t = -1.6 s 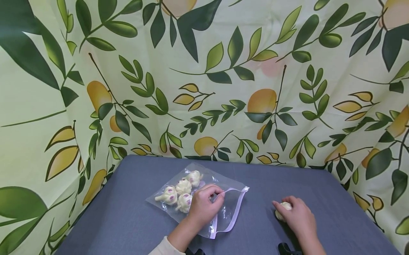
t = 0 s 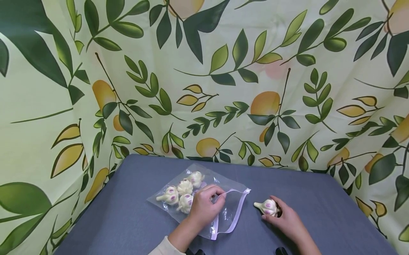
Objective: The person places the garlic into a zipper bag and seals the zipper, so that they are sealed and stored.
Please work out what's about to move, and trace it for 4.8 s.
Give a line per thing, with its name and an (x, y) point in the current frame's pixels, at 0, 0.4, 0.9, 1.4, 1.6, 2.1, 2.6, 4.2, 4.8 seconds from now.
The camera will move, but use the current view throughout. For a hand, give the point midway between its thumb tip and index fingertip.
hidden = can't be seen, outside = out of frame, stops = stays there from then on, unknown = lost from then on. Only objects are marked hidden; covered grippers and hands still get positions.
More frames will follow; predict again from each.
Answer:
clear zipper bag with purple seal: (200, 200) (201, 200) (201, 201) (203, 202) (204, 203) (204, 203) (204, 204) (210, 202) (210, 202)
white garlic bulb with purple streaks: (269, 208) (269, 209) (273, 208) (263, 210) (259, 211) (248, 213) (241, 210) hidden (217, 199)
left hand: (227, 197) (227, 198) (228, 198) (231, 201) (232, 202) (233, 203) (233, 204) (244, 219) (244, 220)
right hand: (270, 208) (271, 213) (274, 214) (264, 216) (259, 218) (247, 220) (239, 213) (231, 227) (229, 219)

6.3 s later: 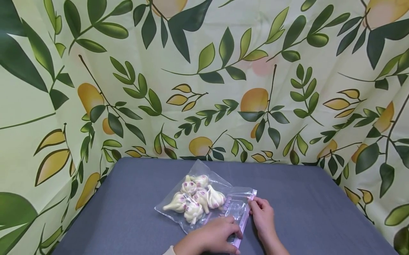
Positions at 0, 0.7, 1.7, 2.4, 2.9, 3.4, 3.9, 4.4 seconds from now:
clear zipper bag with purple seal: (208, 204) (208, 204) (201, 204) (197, 204) (194, 201) (193, 201) stops
white garlic bulb with purple streaks: (215, 198) (216, 200) (210, 201) (205, 198) (202, 196) (200, 195) stops
left hand: (243, 250) (243, 252) (239, 239) (243, 178) (239, 181) (239, 179) (239, 181) (234, 177)
right hand: (252, 201) (253, 203) (240, 188) (238, 186) (237, 186) (237, 183) (237, 186) (234, 187)

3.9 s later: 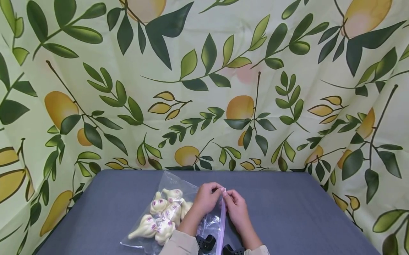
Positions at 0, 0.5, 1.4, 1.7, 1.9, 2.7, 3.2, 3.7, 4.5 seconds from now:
clear zipper bag with purple seal: (177, 215) (175, 216) (172, 217) (169, 218) (167, 218) (163, 218) stops
left hand: (226, 192) (222, 187) (216, 183) (209, 179) (205, 177) (197, 173) stops
right hand: (225, 197) (221, 198) (218, 202) (215, 206) (214, 209) (212, 220) (210, 231) (210, 244) outside

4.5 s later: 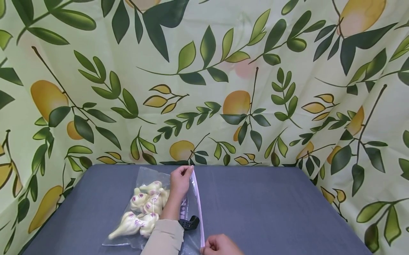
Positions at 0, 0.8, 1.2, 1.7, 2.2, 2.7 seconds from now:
clear zipper bag with purple seal: (159, 215) (182, 210) (196, 210) (196, 212) (201, 216) (201, 213)
white garlic bulb with purple streaks: hidden hidden hidden (193, 197) (205, 195) (204, 193)
left hand: (194, 168) (206, 165) (200, 179) (167, 202) (181, 206) (178, 205)
right hand: outside (227, 230) (243, 228) (242, 230) (225, 206) (215, 210)

